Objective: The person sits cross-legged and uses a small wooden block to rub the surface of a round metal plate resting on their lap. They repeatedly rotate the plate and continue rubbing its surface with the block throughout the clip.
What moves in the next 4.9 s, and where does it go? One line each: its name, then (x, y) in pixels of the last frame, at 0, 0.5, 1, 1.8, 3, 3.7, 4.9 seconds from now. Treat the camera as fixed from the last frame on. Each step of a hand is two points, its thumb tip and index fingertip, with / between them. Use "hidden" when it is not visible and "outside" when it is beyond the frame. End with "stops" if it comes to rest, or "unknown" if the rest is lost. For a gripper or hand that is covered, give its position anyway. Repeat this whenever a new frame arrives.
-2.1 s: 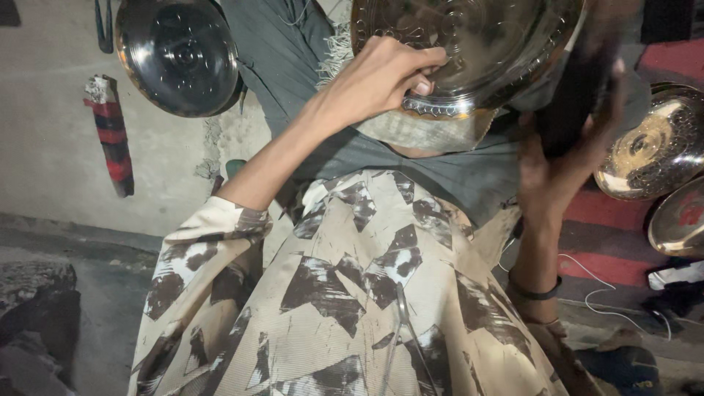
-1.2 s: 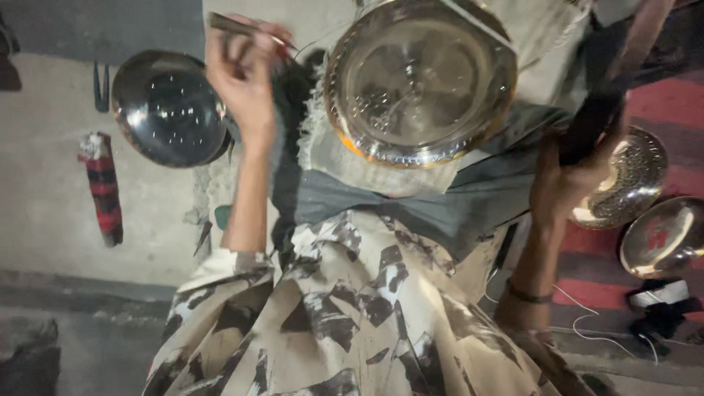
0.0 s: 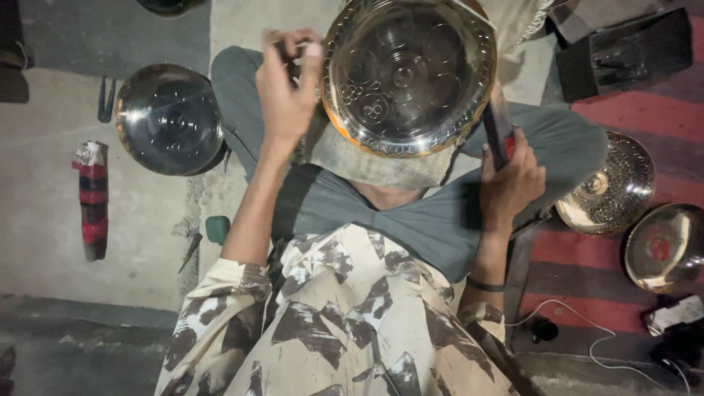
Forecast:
round metal plate with engraved floral pattern: (409, 73) (404, 88) (408, 124) (419, 51) (402, 81) (398, 81) hidden
small metal punch with red tape: (286, 57) (320, 48) (340, 79) (290, 61) (280, 89) (283, 60) hidden
left hand: (317, 46)/(301, 46) (336, 46)/(322, 44) (368, 53)/(349, 70) (321, 50)/(304, 73) (309, 85)/(292, 101) (308, 56)/(295, 71) unknown
right hand: (485, 144)/(517, 124) (490, 148)/(511, 120) (491, 135)/(514, 118) (489, 154)/(509, 125) (484, 142)/(503, 131) (483, 141)/(510, 119) (487, 135)/(509, 118)

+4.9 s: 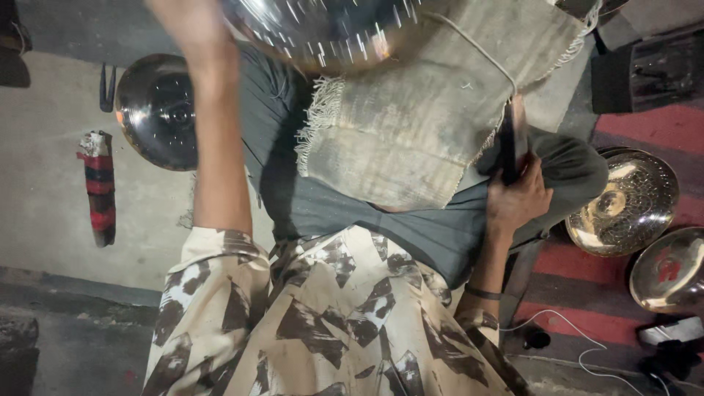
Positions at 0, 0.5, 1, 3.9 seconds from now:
plain shiny round metal plate: (165, 112) (165, 112) (165, 112) (422, 104)
right hand: (505, 154)/(530, 140) (500, 144)/(524, 130) (497, 152)/(524, 138) (509, 81)/(519, 73)

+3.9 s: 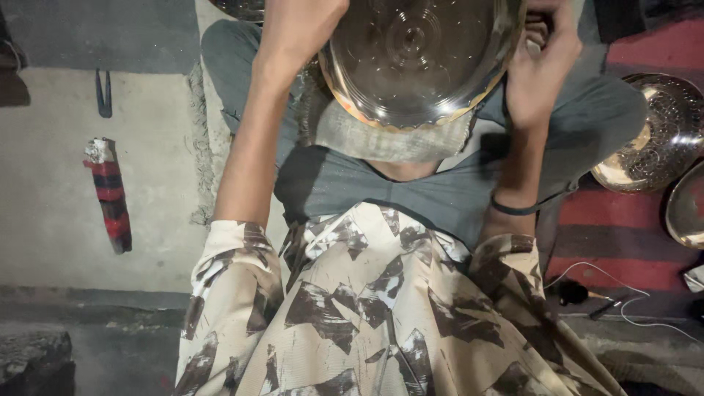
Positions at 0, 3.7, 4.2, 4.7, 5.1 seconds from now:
long wooden block with black and red taped grip: hidden (511, 113) (545, 117) (563, 108) (606, 88)
small metal punch with red tape: hidden hidden (304, 79) (455, 69) (452, 75)
right hand: outside (539, 17)/(552, 10) (537, 110)/(552, 90) (568, 126)/(561, 115) (565, 111)/(588, 83)

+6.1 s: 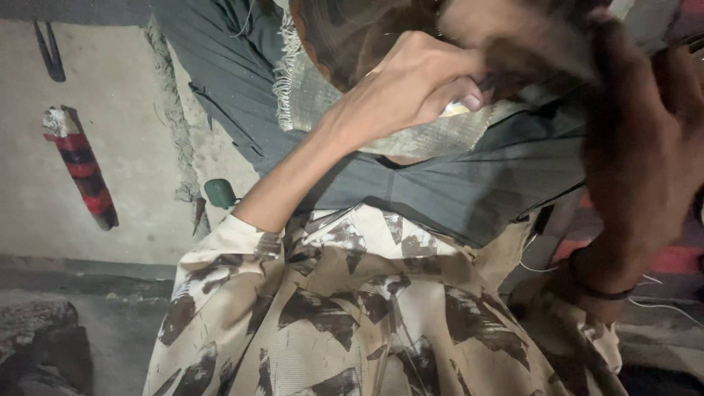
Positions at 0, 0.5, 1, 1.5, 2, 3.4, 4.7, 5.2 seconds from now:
plain shiny round metal plate: (431, 13) (434, 14) (442, 15) (441, 17) (438, 11) (442, 28) stops
long wooden block with black and red taped grip: (539, 38) (624, 80) (667, 56) (520, 29) (572, 20) (636, 105) (630, 67) (600, 82)
small metal punch with red tape: (484, 84) (500, 99) (498, 62) (466, 61) (440, 56) (482, 77) (464, 71) (481, 94)
left hand: (469, 82)/(503, 55) (474, 100)/(495, 91) (474, 80)/(501, 42) (450, 75)/(467, 47) (435, 80)/(433, 39) (461, 91)/(483, 58) (446, 89)/(456, 62) (454, 101)/(482, 77)
right hand: (592, 85)/(614, 18) (603, 120)/(610, 94) (596, 111)/(633, 62) (593, 82)/(602, 69) (588, 76)/(552, 17) (606, 128)/(640, 95) (575, 93)/(569, 50) (551, 128)/(613, 55)

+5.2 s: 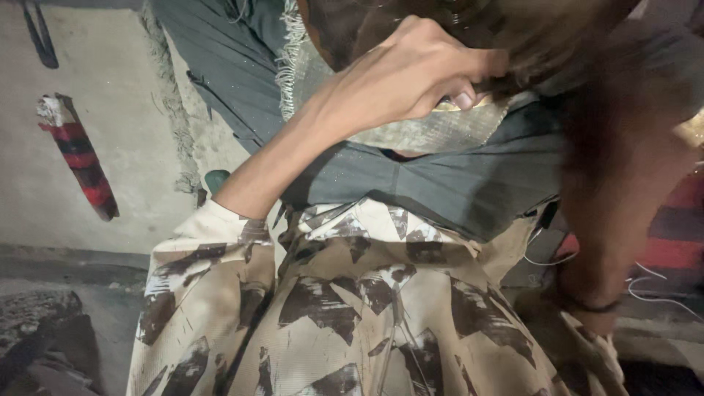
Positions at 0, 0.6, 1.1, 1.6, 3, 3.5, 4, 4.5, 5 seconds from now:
plain shiny round metal plate: (456, 9) (461, 3) (458, 6) (458, 1) outside outside outside outside outside
long wooden block with black and red taped grip: (627, 72) (643, 73) (475, 20) (576, 21) (638, 77) (464, 10) (522, 38) (548, 73) (518, 55)
small metal punch with red tape: (497, 84) (500, 67) (438, 61) (462, 48) (474, 53) (425, 50) (478, 69) (483, 65) (469, 77)
left hand: (468, 91)/(499, 66) (459, 74)/(472, 61) (436, 70)/(440, 42) (446, 72)/(459, 38) (449, 71)/(467, 46) (420, 66)/(423, 28) (435, 71)/(487, 42) (446, 74)/(483, 54) (429, 73)/(483, 53)
right hand: (570, 121)/(644, 43) (603, 112)/(662, 63) (596, 70)/(604, 22) (601, 75)/(608, 20) (584, 104)/(627, 18) (559, 64)/outside (578, 95)/(579, 27) (545, 136)/(603, 87) (551, 123)/(593, 51)

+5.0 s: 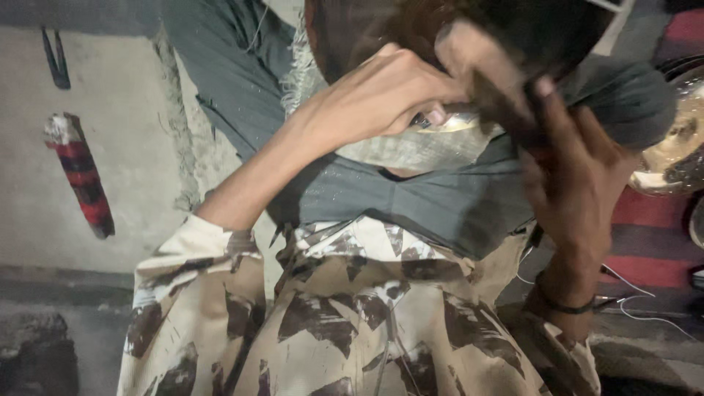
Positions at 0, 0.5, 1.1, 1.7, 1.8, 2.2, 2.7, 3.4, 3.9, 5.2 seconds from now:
plain shiny round metal plate: (453, 22) outside outside outside outside outside outside outside outside (462, 3)
long wooden block with black and red taped grip: (500, 88) (462, 46) (538, 18) (535, 89) (578, 81) (535, 69) outside (599, 53) (659, 125) (545, 38)
small metal punch with red tape: (458, 107) (418, 76) (435, 68) (462, 93) (464, 96) (462, 103) (424, 67) (459, 101) (464, 108) (439, 74)
left hand: (422, 103)/(469, 86) (416, 93)/(425, 62) (416, 97)/(429, 66) (431, 104)/(464, 83) (430, 105)/(464, 81) (425, 106)/(459, 90) (406, 91)/(420, 60) (428, 109)/(446, 89) (427, 110)/(452, 94) (404, 93)/(431, 66)
right hand: (533, 148)/(565, 86) (530, 99)/(513, 52) (526, 88)/outside (527, 155)/(578, 92) (555, 149)/(626, 93) (524, 131)/(577, 81) (546, 88)/(543, 2) (505, 147)/(536, 82) (550, 145)/(676, 122) (516, 100)/(556, 32)

